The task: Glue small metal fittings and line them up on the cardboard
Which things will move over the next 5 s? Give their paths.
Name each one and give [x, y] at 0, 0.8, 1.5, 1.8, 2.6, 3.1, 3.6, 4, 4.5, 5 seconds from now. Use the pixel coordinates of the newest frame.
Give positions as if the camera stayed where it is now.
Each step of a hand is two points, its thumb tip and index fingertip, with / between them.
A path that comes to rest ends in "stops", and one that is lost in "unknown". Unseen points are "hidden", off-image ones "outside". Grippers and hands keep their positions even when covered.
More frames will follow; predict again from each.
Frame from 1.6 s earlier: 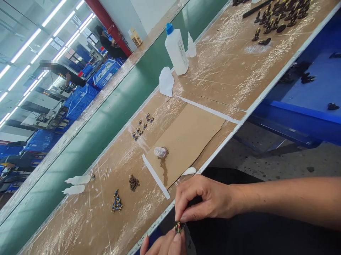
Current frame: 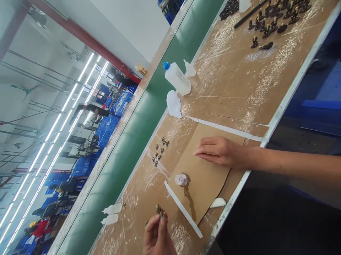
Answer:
brass and dark metal pin fitting: [159, 210] [151, 162] stops
left hand: [161, 217]/[157, 214] [145, 163]/[145, 163] [143, 244]/[144, 243] [148, 223]/[150, 221] [156, 211]/[159, 209] [178, 244]/[179, 236] outside/[177, 245] outside/[178, 243] [183, 254]/[179, 241] [144, 249]/[145, 243]

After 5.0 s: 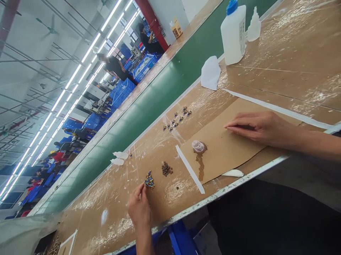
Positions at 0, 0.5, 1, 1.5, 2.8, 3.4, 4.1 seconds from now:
brass and dark metal pin fitting: hidden hidden [152, 162] [171, 159] [198, 138] [197, 138] [177, 180]
left hand: [144, 186]/[145, 184] [149, 168]/[148, 171] [151, 164]/[148, 162] [172, 159]/[166, 158] [201, 138]/[195, 140] [199, 138]/[194, 141] [176, 179]/[172, 180]

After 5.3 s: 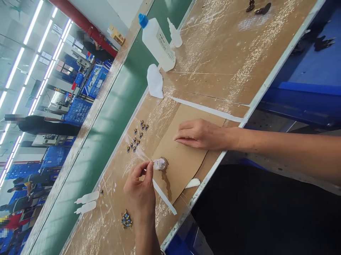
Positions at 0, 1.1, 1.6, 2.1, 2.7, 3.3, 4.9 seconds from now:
brass and dark metal pin fitting: [151, 162] [151, 220] [152, 219] [152, 218] [152, 218] [153, 215] outside
left hand: [152, 162]/[151, 163] [147, 223]/[145, 225] [149, 220]/[144, 223] [149, 220]/[145, 222] [151, 218]/[147, 221] [152, 216]/[150, 222] unknown
right hand: [179, 140]/[178, 143] [180, 142]/[178, 144] [179, 142]/[178, 143] [179, 141]/[178, 143] [179, 141]/[178, 142] [179, 140]/[178, 143] outside/[184, 254]

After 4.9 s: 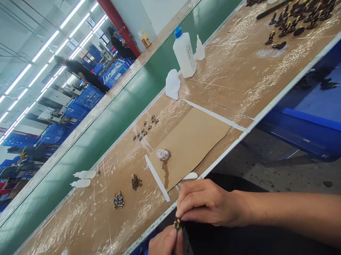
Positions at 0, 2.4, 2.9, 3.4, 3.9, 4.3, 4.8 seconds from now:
brass and dark metal pin fitting: [177, 224] [180, 231] [134, 169] [135, 140] hidden hidden hidden
right hand: [184, 222]/[177, 220] [185, 229]/[179, 227] [188, 160]/[180, 161] [190, 144]/[185, 146] stops

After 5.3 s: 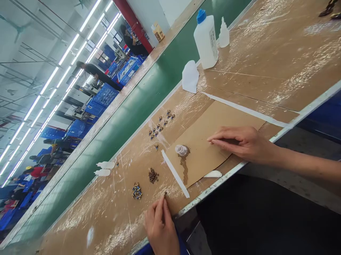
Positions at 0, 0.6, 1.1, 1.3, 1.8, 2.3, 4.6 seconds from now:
brass and dark metal pin fitting: [157, 147] [157, 147] [157, 147] [157, 147] [156, 144] [158, 154] [160, 154]
left hand: [164, 204]/[162, 197] [169, 205]/[166, 195] [163, 201]/[161, 194] [156, 177]/[156, 174] [156, 147]/[158, 148] [158, 157]/[154, 155] [159, 155]/[155, 157]

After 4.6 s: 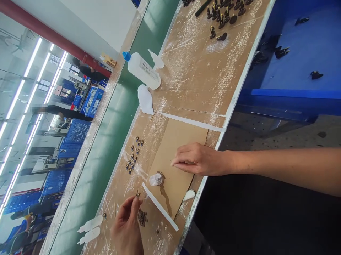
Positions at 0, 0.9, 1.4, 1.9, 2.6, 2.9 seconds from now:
brass and dark metal pin fitting: [138, 195] [150, 178] [151, 177] [151, 178] [150, 242] [153, 238]
left hand: [137, 197]/[135, 198] [148, 180]/[144, 179] [149, 180]/[147, 181] [152, 179]/[148, 180] [150, 244]/[148, 247] [153, 242]/[151, 245]

